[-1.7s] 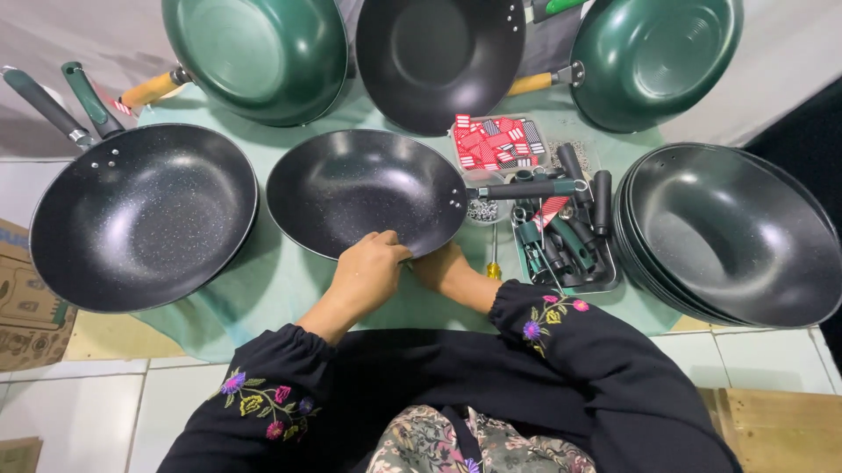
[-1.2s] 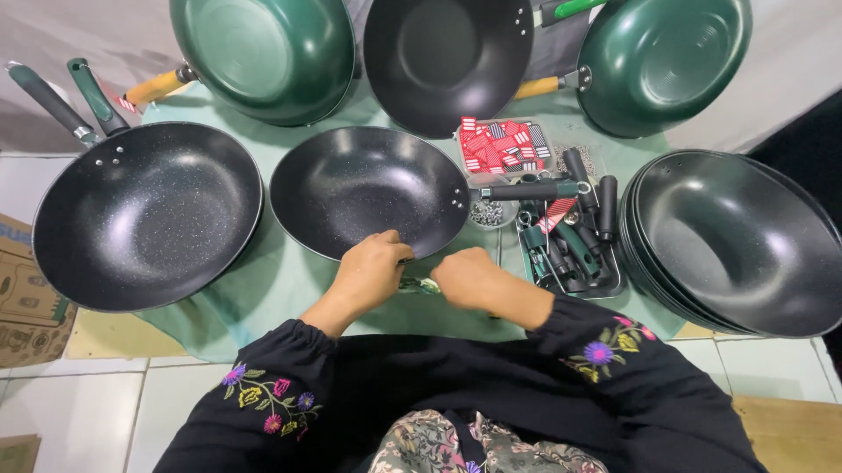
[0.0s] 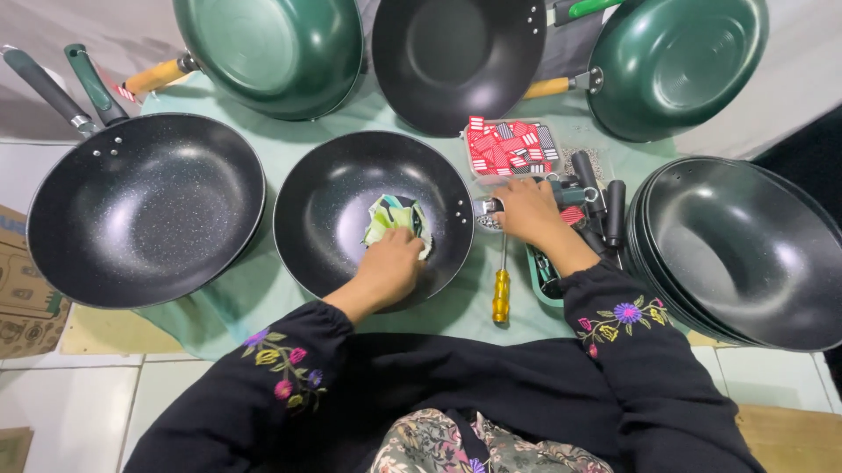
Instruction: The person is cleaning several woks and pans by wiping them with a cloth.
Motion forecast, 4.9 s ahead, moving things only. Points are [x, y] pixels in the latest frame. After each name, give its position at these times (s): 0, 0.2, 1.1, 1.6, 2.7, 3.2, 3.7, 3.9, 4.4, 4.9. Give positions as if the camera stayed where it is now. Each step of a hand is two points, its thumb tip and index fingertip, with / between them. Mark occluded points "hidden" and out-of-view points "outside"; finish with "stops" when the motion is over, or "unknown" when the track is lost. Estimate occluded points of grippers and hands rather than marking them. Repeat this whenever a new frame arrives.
green and white patterned cloth: [397, 222] [392, 225] [386, 185] [351, 232] [346, 206] [400, 260] [393, 199] [362, 196] [380, 259] [414, 204]
left hand: [421, 264]/[416, 251] [436, 235]/[440, 222] [400, 208]/[393, 179] [366, 230]/[361, 234] [359, 200]/[356, 193] [405, 260]/[407, 252] [397, 202]/[406, 186] [371, 200]/[372, 185] [381, 277]/[386, 241] [405, 213]/[424, 189]

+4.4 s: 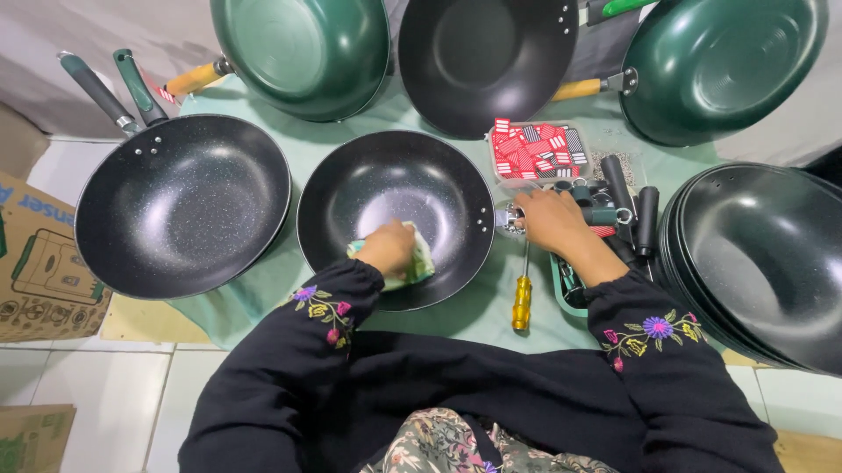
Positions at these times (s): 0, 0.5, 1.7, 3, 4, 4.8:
green and white patterned cloth: [400, 258] [436, 204] [438, 213] [429, 202] [427, 217] [426, 240]
left hand: [400, 275]/[406, 240] [426, 213]/[445, 189] [436, 225]/[442, 210] [429, 223]/[434, 199] [427, 238]/[429, 218] [423, 263]/[428, 232]

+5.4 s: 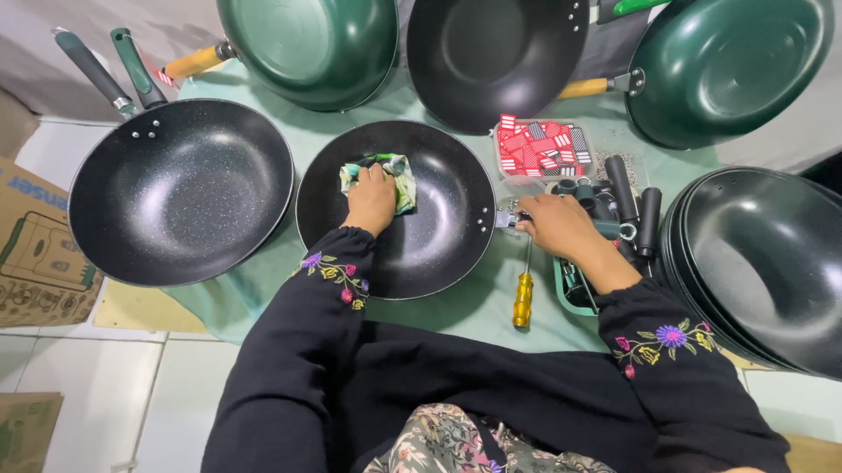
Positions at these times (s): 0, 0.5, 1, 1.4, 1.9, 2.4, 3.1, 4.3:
green and white patterned cloth: [382, 181] [440, 228] [392, 186] [462, 234] [416, 173] [428, 240] [453, 163] [429, 248]
left hand: [389, 187]/[386, 183] [431, 247]/[443, 227] [395, 205]/[395, 185] [456, 259]/[467, 230] [419, 194]/[420, 171] [417, 250]/[427, 233] [443, 185]/[459, 156] [420, 265]/[433, 250]
right hand: [518, 223]/[522, 210] [519, 226]/[522, 213] [516, 227]/[521, 215] [516, 231]/[520, 217] [516, 231]/[517, 217] [518, 230]/[517, 218] [521, 247]/[509, 227] [521, 250]/[511, 229]

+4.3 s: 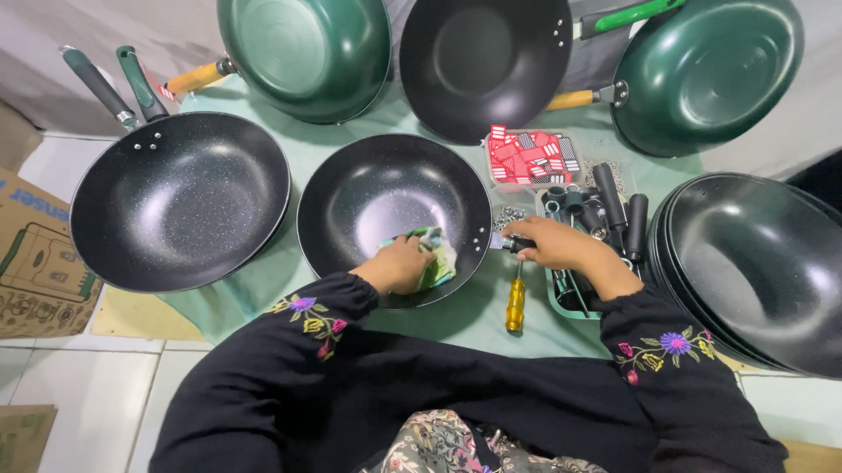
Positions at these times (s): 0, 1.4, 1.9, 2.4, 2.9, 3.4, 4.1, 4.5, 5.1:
green and white patterned cloth: [426, 255] [407, 255] [425, 198] [402, 211] [459, 205] [381, 165] [415, 266] [462, 205] [400, 215]
left hand: [418, 272]/[430, 257] [393, 265]/[397, 259] [418, 212]/[430, 200] [398, 220]/[398, 219] [450, 228]/[475, 203] [392, 171]/[395, 153] [402, 290]/[421, 263] [455, 231]/[471, 199] [400, 227]/[399, 207]

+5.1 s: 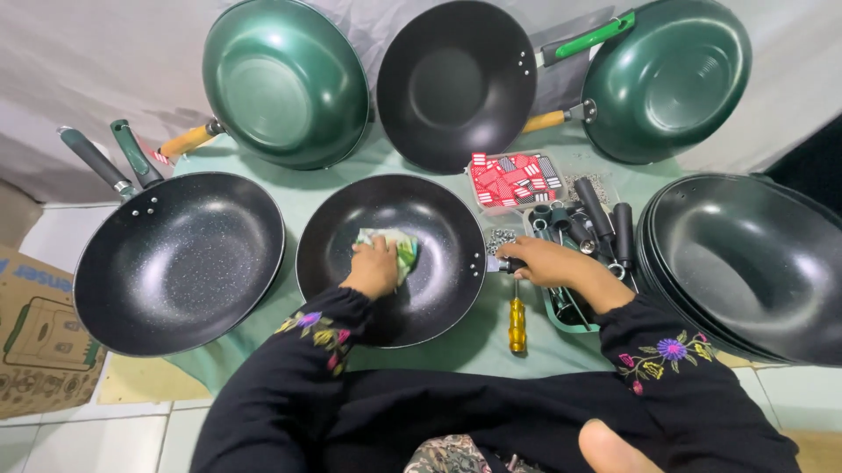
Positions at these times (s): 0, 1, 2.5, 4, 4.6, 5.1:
green and white patterned cloth: [391, 251] [447, 194] [396, 321] [391, 312] [351, 211] [352, 209]
left hand: [392, 263]/[389, 243] [447, 206]/[454, 182] [385, 318]/[383, 314] [368, 317]/[377, 308] [345, 213]/[342, 212] [339, 206]/[339, 211]
right hand: [514, 276]/[502, 258] [517, 270]/[503, 254] [520, 272]/[507, 255] [518, 270]/[505, 253] [520, 271]/[503, 253] [573, 281]/[560, 262]

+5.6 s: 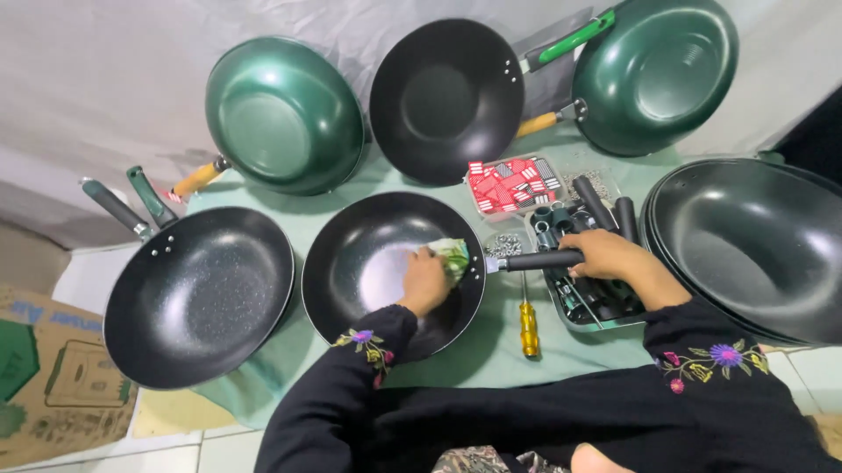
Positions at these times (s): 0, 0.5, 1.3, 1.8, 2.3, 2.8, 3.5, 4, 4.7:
black speckled wok with dark handle: [393, 277] [391, 274] [404, 275] [401, 265] [402, 265] [410, 260] [409, 260] [414, 266] [411, 256]
green and white patterned cloth: [449, 259] [490, 248] [597, 233] [609, 236] [560, 231] [634, 199] [518, 219] [567, 201] [534, 212]
left hand: [447, 277]/[442, 266] [490, 275]/[484, 264] [614, 255]/[610, 244] [596, 248]/[600, 248] [556, 244]/[565, 234] [628, 220]/[632, 202] [513, 240]/[519, 220] [563, 223]/[571, 203] [530, 227]/[538, 208]
right hand: [573, 273]/[561, 250] [586, 265]/[576, 245] [609, 212]/[593, 208] [631, 191]/[609, 198] [647, 174]/[616, 188] [663, 174]/[629, 176] [607, 197]/[622, 174] [610, 192]/[611, 184] [611, 191]/[610, 183]

